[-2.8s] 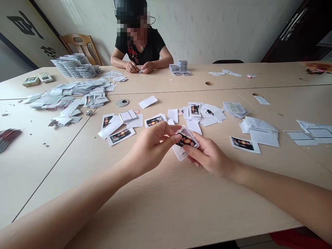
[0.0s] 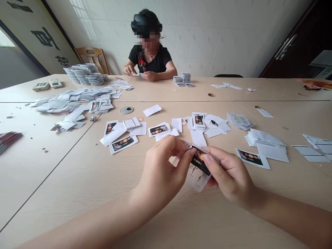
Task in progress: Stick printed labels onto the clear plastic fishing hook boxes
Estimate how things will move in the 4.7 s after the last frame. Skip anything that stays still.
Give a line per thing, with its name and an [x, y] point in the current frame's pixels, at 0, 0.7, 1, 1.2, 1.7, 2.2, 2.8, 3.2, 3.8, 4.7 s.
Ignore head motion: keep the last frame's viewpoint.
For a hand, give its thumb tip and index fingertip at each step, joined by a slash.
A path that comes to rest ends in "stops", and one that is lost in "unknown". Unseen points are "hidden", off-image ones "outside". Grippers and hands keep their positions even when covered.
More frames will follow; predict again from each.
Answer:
clear plastic fishing hook box: [200, 169] [200, 175] [201, 173] [200, 173] [198, 169] [196, 166] [193, 161] [196, 156] [198, 166] [200, 170]
black printed label sticker: [201, 160] [200, 164] [201, 164] [200, 163] [198, 161] [198, 157] [195, 152] [196, 148] [194, 160] [197, 156]
left hand: [193, 153]/[187, 159] [202, 165]/[194, 168] [200, 159]/[189, 169] [196, 153]/[188, 169] [201, 161]/[195, 165] [195, 153]/[196, 160] [192, 148]/[197, 156] [190, 157]/[184, 145] [201, 171]/[197, 164] [195, 169]/[199, 168]
right hand: [203, 158]/[204, 171] [202, 160]/[201, 172] [198, 157]/[201, 170] [198, 157]/[199, 169] [199, 155]/[200, 167] [202, 162]/[197, 164] [196, 180]/[185, 156] [197, 167]/[189, 145] [196, 181]/[190, 143] [202, 164]/[190, 143]

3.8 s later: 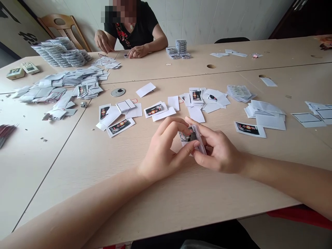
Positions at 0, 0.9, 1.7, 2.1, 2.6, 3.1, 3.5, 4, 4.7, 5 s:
clear plastic fishing hook box: [193, 140] [194, 143] [192, 144] [193, 148] [194, 149] [193, 146] [193, 145] [193, 141] [193, 135] [194, 137]
black printed label sticker: [189, 135] [191, 131] [190, 132] [193, 137] [190, 134] [188, 133] [188, 132] [186, 127] [187, 122] [191, 128]
left hand: [195, 144]/[191, 138] [189, 143]/[194, 141] [190, 142]/[187, 143] [189, 147]/[189, 149] [188, 143]/[187, 144] [185, 137]/[186, 139] [184, 134]/[185, 139] [178, 133]/[180, 137] [182, 144]/[197, 139] [181, 146]/[195, 131]
right hand: [191, 154]/[185, 119] [196, 138]/[184, 120] [192, 144]/[182, 127] [196, 149]/[183, 123] [197, 146]/[185, 121] [196, 142]/[186, 115] [198, 140]/[189, 117] [199, 137]/[201, 134] [199, 124]/[195, 136] [197, 123]/[198, 138]

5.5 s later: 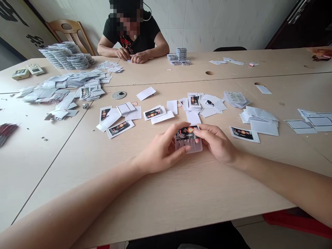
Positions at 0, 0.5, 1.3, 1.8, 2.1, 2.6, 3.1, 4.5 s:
clear plastic fishing hook box: [188, 140] [186, 139] [182, 135] [179, 127] [182, 136] [183, 140] [186, 140] [185, 133]
black printed label sticker: [188, 132] [187, 134] [187, 132] [206, 120] [195, 134] [192, 132] [192, 130] [186, 130]
left hand: [187, 148]/[189, 127] [182, 143]/[187, 127] [182, 140]/[184, 123] [175, 131]/[174, 114] [178, 138]/[178, 116] [190, 150]/[184, 130] [188, 144]/[180, 142] [183, 132]/[178, 138]
right hand: [194, 129]/[196, 141] [193, 133]/[197, 144] [194, 131]/[198, 144] [205, 117]/[201, 128] [193, 130]/[193, 141] [184, 141]/[188, 141] [187, 134]/[198, 140] [190, 129]/[201, 141]

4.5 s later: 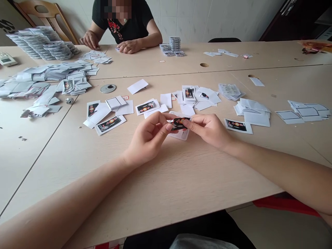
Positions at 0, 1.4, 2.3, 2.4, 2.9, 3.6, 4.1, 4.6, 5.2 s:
left hand: [176, 126]/[171, 133] [175, 123]/[168, 122] [170, 122]/[165, 124] [169, 121]/[164, 123] [174, 124]/[167, 124] [173, 124]/[167, 126] [172, 121]/[166, 128] stops
right hand: [183, 123]/[195, 135] [183, 125]/[191, 136] [183, 126]/[187, 129] [183, 126]/[188, 129] [184, 123]/[189, 128] [185, 122]/[192, 129] [184, 122]/[192, 131] [185, 122]/[193, 131] [184, 123]/[191, 133]

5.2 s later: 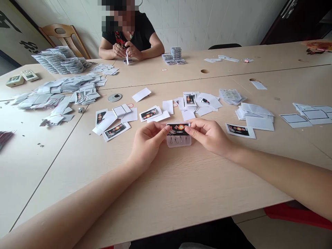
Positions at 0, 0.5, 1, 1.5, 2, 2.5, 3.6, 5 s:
right hand: [186, 129]/[192, 138] [186, 128]/[198, 139] [186, 129]/[197, 140] [187, 129]/[198, 140] [187, 129]/[195, 139] [188, 129]/[196, 140] [187, 129]/[197, 141] [192, 129]/[216, 143]

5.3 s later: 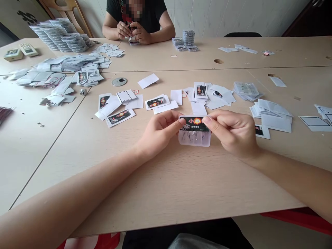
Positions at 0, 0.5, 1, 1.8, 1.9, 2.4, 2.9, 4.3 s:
clear plastic fishing hook box: [195, 131] [194, 130] [196, 128] [199, 132] [200, 133] [202, 136] [198, 139] [201, 132]
black printed label sticker: [195, 124] [194, 122] [196, 120] [200, 124] [200, 125] [202, 126] [198, 131] [201, 124]
left hand: [189, 121]/[187, 122] [180, 105]/[191, 122] [183, 111]/[192, 125] [193, 126]/[195, 132] [194, 127]/[196, 133] [195, 130]/[194, 138] [194, 125]/[187, 138] [193, 128]/[192, 127]
right hand: [205, 121]/[229, 138] [205, 119]/[230, 136] [208, 116]/[230, 134] [195, 130]/[192, 111] [198, 132]/[193, 110] [200, 134]/[193, 111] [199, 121]/[192, 135] [219, 107]/[192, 123]

